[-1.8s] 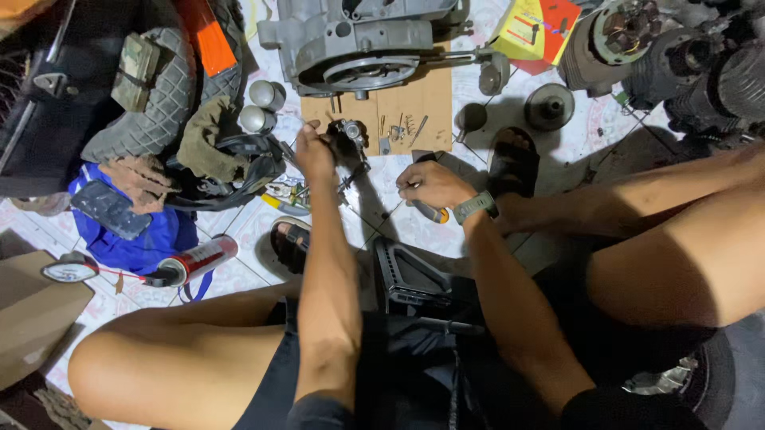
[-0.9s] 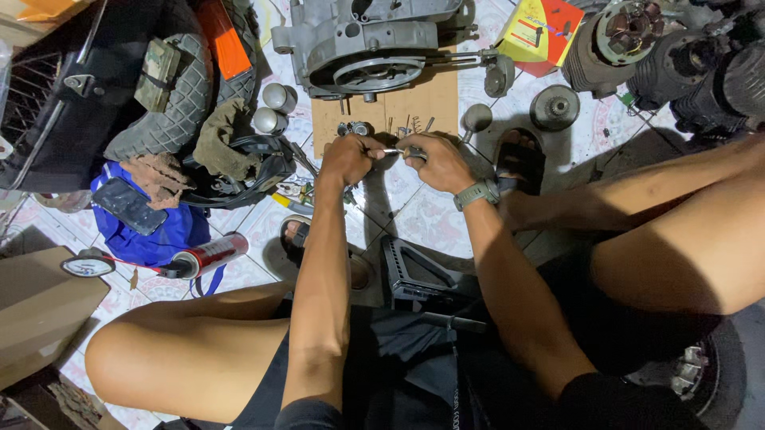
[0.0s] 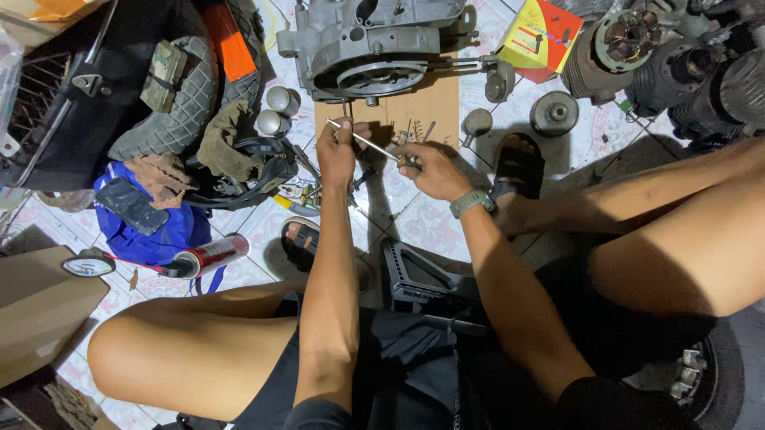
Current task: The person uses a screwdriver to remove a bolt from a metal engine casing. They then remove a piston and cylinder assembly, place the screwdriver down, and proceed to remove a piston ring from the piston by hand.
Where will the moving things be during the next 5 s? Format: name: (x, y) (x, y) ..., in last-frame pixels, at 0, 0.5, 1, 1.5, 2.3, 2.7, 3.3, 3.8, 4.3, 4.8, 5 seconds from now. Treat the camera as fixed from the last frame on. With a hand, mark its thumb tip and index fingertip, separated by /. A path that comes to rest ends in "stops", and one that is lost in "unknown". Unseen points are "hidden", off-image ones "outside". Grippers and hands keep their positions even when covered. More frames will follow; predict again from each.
screwdriver with grey and orange handle: (392, 156) (395, 152) (392, 154) (404, 144) (404, 142) (405, 139) (405, 141) (406, 138) stops
left hand: (346, 123)/(350, 119) (356, 114)/(366, 113) (387, 99)/(392, 99) (400, 87)/(398, 74) (400, 82)/(398, 72) (400, 82)/(397, 72) (402, 80)/(397, 70) (402, 78)/(400, 72) (405, 84)/(408, 89) (406, 83)/(409, 88) (410, 80)/(402, 87)
right hand: (399, 170)/(389, 151) (401, 168)/(401, 150) (388, 158)/(391, 138) (401, 149)/(404, 134) (399, 146)/(406, 130) (400, 145)/(405, 128) (406, 139)/(405, 129) (400, 134)/(407, 131) (399, 127)/(408, 133) (402, 121)/(399, 129) (403, 117)/(398, 130)

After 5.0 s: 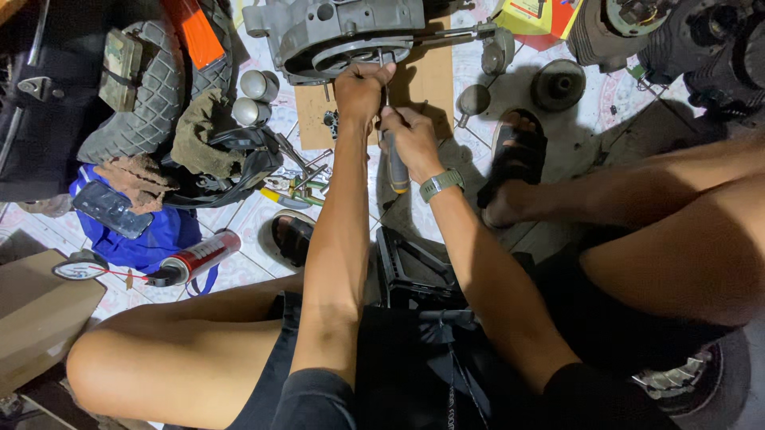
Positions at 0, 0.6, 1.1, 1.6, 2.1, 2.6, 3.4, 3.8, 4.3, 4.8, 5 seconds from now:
screwdriver with grey and orange handle: (390, 127) (394, 126) (393, 125) (396, 125) (413, 141) (511, 84) (552, 47) (532, 47) (403, 136) (388, 139) (389, 135)
left hand: (392, 64)/(383, 72) (389, 68)/(390, 74) (389, 64)/(397, 73) (387, 63)/(394, 77) (415, 83)/(411, 90) (537, 6)/(540, 3) outside outside (367, 97)/(363, 90) (333, 110)/(336, 100) (334, 108)/(339, 99)
right hand: (386, 108)/(382, 123) (389, 111)/(387, 121) (389, 108)/(386, 117) (392, 109)/(387, 121) (417, 128)/(410, 131) (507, 91)/(502, 91) (551, 53)/(542, 53) (530, 52)/(523, 56) (404, 142)/(401, 138) (391, 145)/(389, 139) (393, 139)/(391, 136)

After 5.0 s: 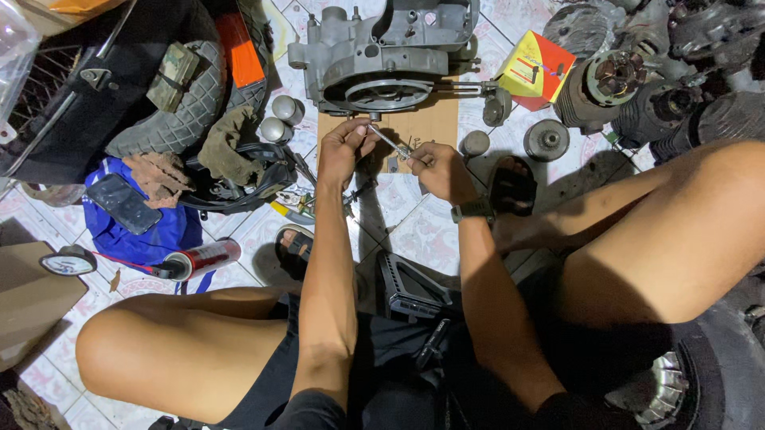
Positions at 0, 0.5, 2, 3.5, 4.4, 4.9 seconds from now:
screwdriver with grey and orange handle: (409, 155) (409, 157) (364, 154) stops
left hand: (364, 126)/(369, 119) (367, 125)/(374, 123) (361, 106)/(361, 103) (364, 113)/(368, 114) stops
right hand: (412, 158)/(410, 157) (411, 163)/(409, 160) (361, 148)/(360, 151) (359, 143)/(356, 148) (360, 144)/(362, 148) (357, 138)/(361, 143)

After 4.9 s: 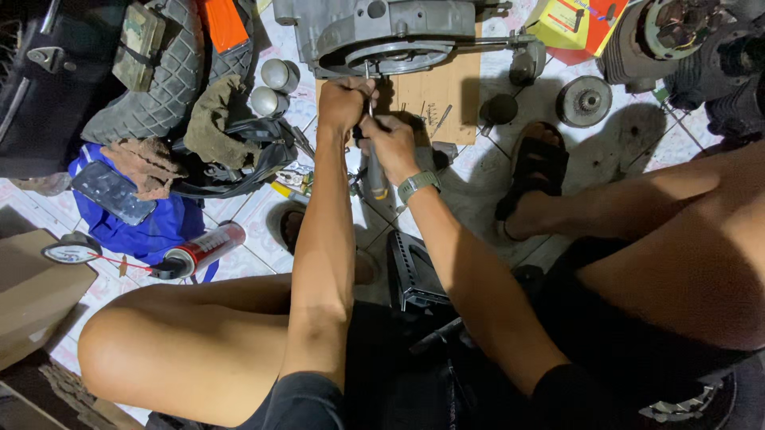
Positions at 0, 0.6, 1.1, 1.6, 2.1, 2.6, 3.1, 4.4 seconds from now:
screwdriver with grey and orange handle: (372, 130) (372, 128) (371, 128) (375, 130) (377, 129) (374, 129) (372, 129) (434, 182)
left hand: (371, 83)/(376, 86) (374, 82)/(372, 84) (375, 87)/(375, 88) (374, 92)/(373, 91) (380, 93)/(380, 92) (377, 92)/(374, 90) (377, 93)/(375, 92) (393, 177)/(392, 181)
right hand: (361, 117)/(366, 121) (361, 119)/(367, 121) (365, 120)/(362, 129) (374, 118)/(365, 129) (378, 118)/(370, 127) (374, 119)/(372, 126) (370, 120)/(367, 124) (435, 192)/(440, 189)

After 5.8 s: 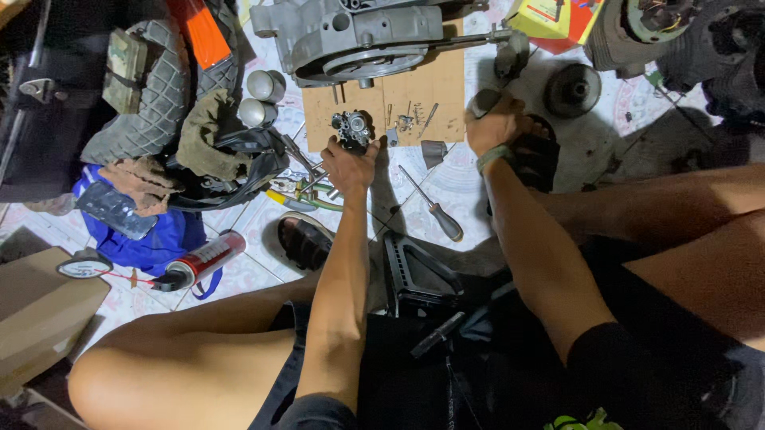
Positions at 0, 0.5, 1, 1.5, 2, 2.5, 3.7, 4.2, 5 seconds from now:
grey metal piston: (484, 104) (437, 113) (399, 131) (311, 134) (304, 132) (320, 153) (341, 139) (345, 136) (348, 138)
left hand: (375, 145)/(333, 142) (332, 134)/(337, 143) (393, 152)/(372, 150) (314, 151)/(313, 149) (308, 149)/(310, 147) (320, 169)/(320, 165) (304, 146)/(303, 129) (300, 142)/(300, 128) (297, 132)/(293, 127)
right hand: (468, 109)/(509, 96) (446, 124)/(454, 92) (399, 141)/(416, 124) (300, 146)/(328, 126) (318, 151)/(323, 117) (327, 176)/(320, 142) (336, 161)/(345, 124) (340, 157)/(351, 121) (343, 158)/(355, 124)

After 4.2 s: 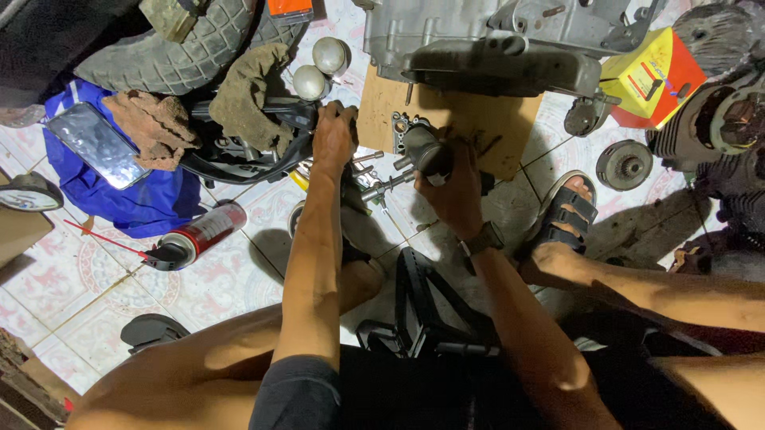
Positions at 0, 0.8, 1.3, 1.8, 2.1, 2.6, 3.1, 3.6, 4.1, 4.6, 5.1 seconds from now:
grey metal piston: (428, 153) (429, 155) (403, 133) (349, 114) (347, 110) (342, 99) stops
left hand: (349, 130)/(355, 116) (346, 117)/(342, 109) (342, 106)/(343, 100) (339, 154)/(338, 143) (342, 157)/(340, 143) (344, 156)/(342, 144) (333, 152)/(368, 153) (370, 201)/(414, 190) (331, 209)/(343, 191) (320, 201)/(332, 187) (322, 198)/(332, 186)
right hand: (417, 175)/(444, 141) (418, 176)/(444, 144) (395, 156)/(413, 119) (338, 132)/(361, 109) (336, 121)/(361, 104) (336, 114)/(351, 86) (361, 144)/(364, 140) (433, 204)/(426, 194) (368, 143)/(372, 123) (363, 114)/(368, 69) (363, 103)/(358, 73)

